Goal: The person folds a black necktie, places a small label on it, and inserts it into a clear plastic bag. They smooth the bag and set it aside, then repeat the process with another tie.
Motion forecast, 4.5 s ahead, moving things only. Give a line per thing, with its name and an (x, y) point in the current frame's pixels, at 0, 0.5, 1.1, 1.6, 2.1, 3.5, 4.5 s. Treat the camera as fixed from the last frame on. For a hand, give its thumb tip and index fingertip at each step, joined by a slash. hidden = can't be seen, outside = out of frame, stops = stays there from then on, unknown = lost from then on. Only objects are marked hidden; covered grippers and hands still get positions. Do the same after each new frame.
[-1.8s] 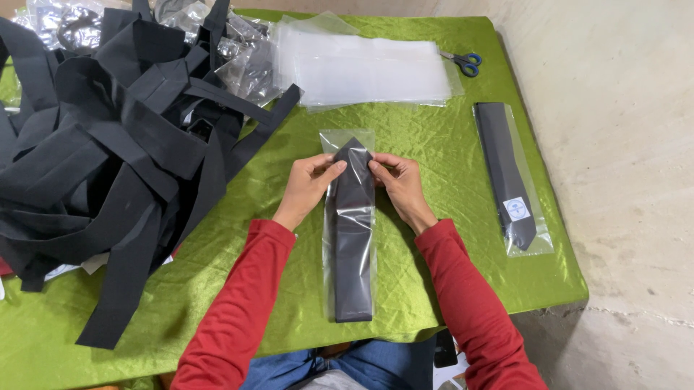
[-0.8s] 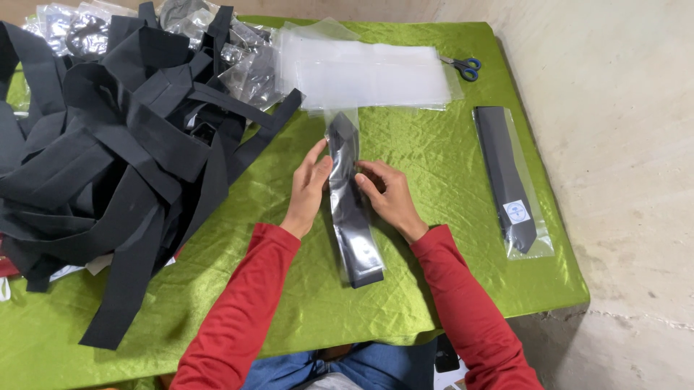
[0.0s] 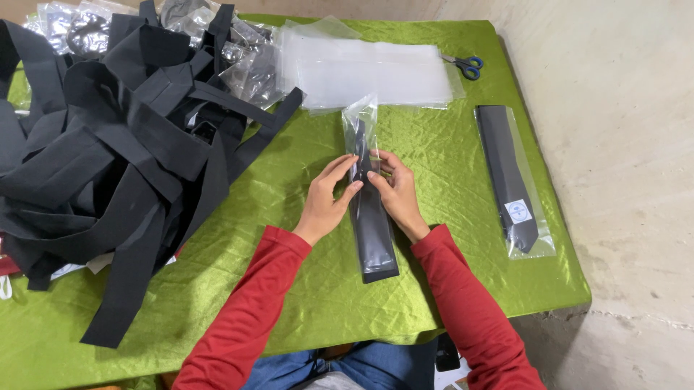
black necktie in clear plastic bag: (370, 197) (355, 186) (356, 183) (353, 183) (355, 188) (512, 170) (500, 178)
left hand: (362, 182)/(358, 155) (347, 174)/(338, 150) (348, 179)/(336, 137) (348, 179)/(329, 139) (351, 201)/(335, 154) (321, 170)/(329, 153) (267, 154)/(263, 138)
right hand: (370, 172)/(371, 149) (365, 178)/(369, 146) (351, 185)/(381, 136) (345, 268)/(347, 210) (372, 258)/(367, 199) (533, 178)/(545, 160) (326, 192)/(323, 180)

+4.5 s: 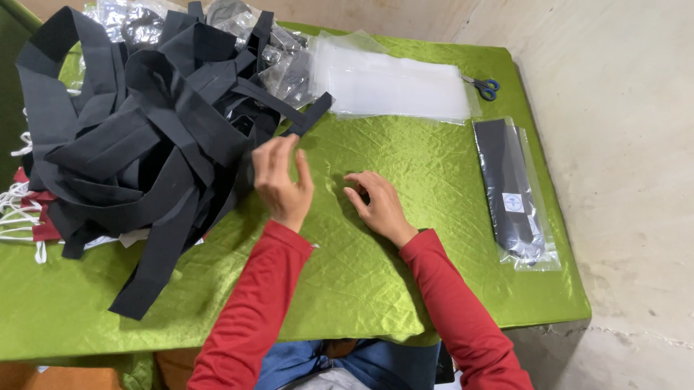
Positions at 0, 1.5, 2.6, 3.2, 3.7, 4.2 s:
black necktie: hidden (240, 186) (300, 187) (342, 192) (383, 188) (383, 184)
pile of black neckties: (143, 141) (143, 141) (143, 141) (143, 141) (157, 136) (154, 131)
left hand: (297, 149)/(295, 134) (179, 176)/(185, 154) (197, 187)/(182, 167) (376, 212)/(372, 198) (252, 188)/(240, 164) (231, 165)/(231, 142)
right hand: (346, 191)/(343, 180) (480, 156)/(469, 163) (467, 177)/(467, 184) (339, 223)/(353, 170) (412, 187)/(402, 172) (411, 193)/(391, 200)

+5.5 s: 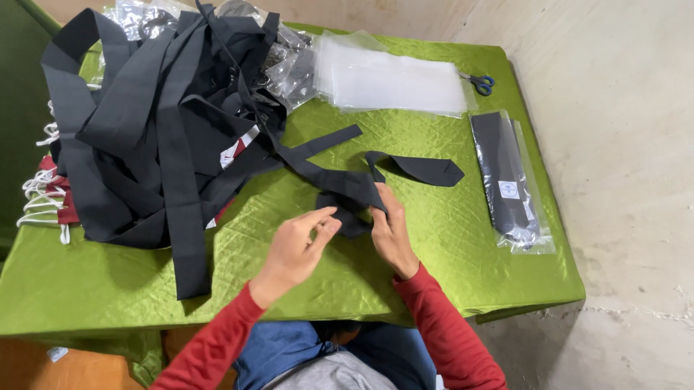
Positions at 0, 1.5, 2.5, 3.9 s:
black necktie: (352, 190) (301, 229) (281, 220) (278, 222)
pile of black neckties: (157, 130) (157, 130) (157, 130) (154, 113)
left hand: (339, 225)/(338, 213) (263, 250)/(238, 260) (151, 265)/(140, 248) (102, 78)/(102, 70)
right hand: (374, 198)/(358, 189) (324, 266)/(332, 262) (395, 174)/(398, 163) (410, 178)/(409, 175)

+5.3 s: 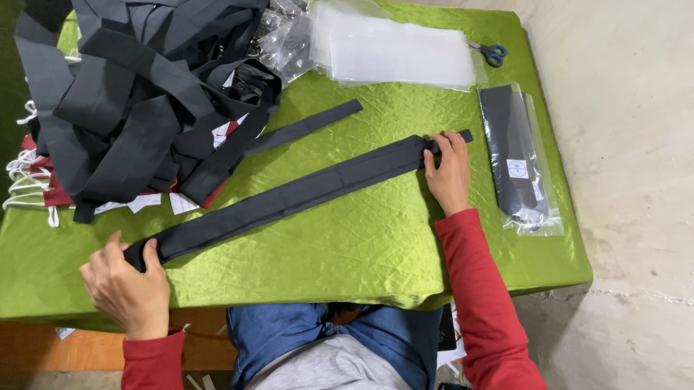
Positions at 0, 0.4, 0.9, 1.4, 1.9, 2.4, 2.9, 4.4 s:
black necktie: (293, 197) (292, 199) (296, 200) (296, 199) (296, 197) (290, 200) (290, 201) (273, 213)
left hand: (149, 242)/(117, 235) (152, 238)/(126, 224) (296, 239)/(284, 208) (298, 240)/(286, 209) (293, 238)/(286, 210) (192, 257)/(183, 232) (186, 274)/(178, 246) (357, 186)/(364, 171)
right hand: (429, 152)/(432, 139) (431, 151)/(439, 128) (349, 194)/(357, 163) (342, 195)/(344, 164) (437, 136)/(457, 117) (454, 134)/(499, 113) (458, 134)/(479, 115) (401, 174)/(400, 158)

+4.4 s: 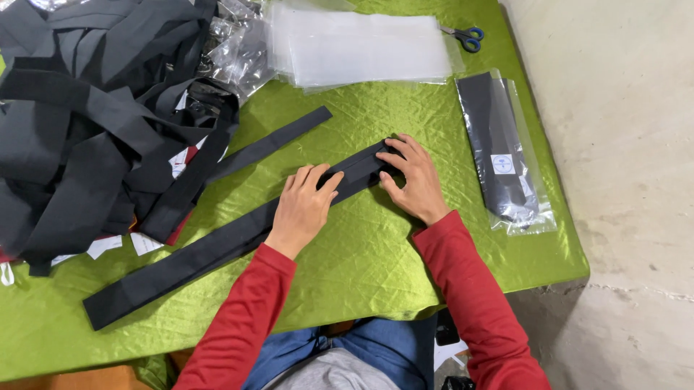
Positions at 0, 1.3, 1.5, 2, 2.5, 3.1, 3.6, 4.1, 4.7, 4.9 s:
left hand: (335, 192)/(340, 175) (348, 208)/(342, 178) (346, 191)/(344, 173) (341, 183)/(346, 178) (341, 181)/(344, 174) (342, 182)/(345, 175) (341, 183)/(346, 177) (340, 182)/(344, 176) (344, 194)/(346, 177) (343, 197)/(344, 177)
right hand: (381, 174)/(378, 157) (381, 170)/(386, 143) (357, 183)/(358, 161) (375, 157)/(374, 159) (362, 174)/(362, 167) (367, 172)/(366, 169) (371, 169)/(367, 168) (368, 171)/(365, 168) (359, 178)/(355, 152) (395, 151)/(409, 127)

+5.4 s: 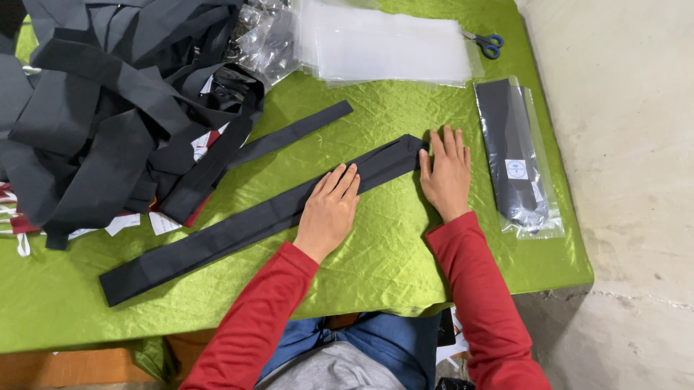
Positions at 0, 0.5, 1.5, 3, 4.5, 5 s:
black necktie: (264, 218) (266, 218) (264, 219) (272, 214) (329, 192) (319, 198)
left hand: (355, 198)/(357, 177) (357, 195)/(355, 175) (350, 194)/(358, 185) (234, 269)/(218, 233) (286, 238)/(247, 194) (261, 230)/(245, 205)
right hand: (416, 155)/(425, 133) (391, 169)/(387, 151) (404, 154)/(405, 146) (392, 164)/(392, 137) (285, 226)/(287, 211) (315, 190)/(315, 173)

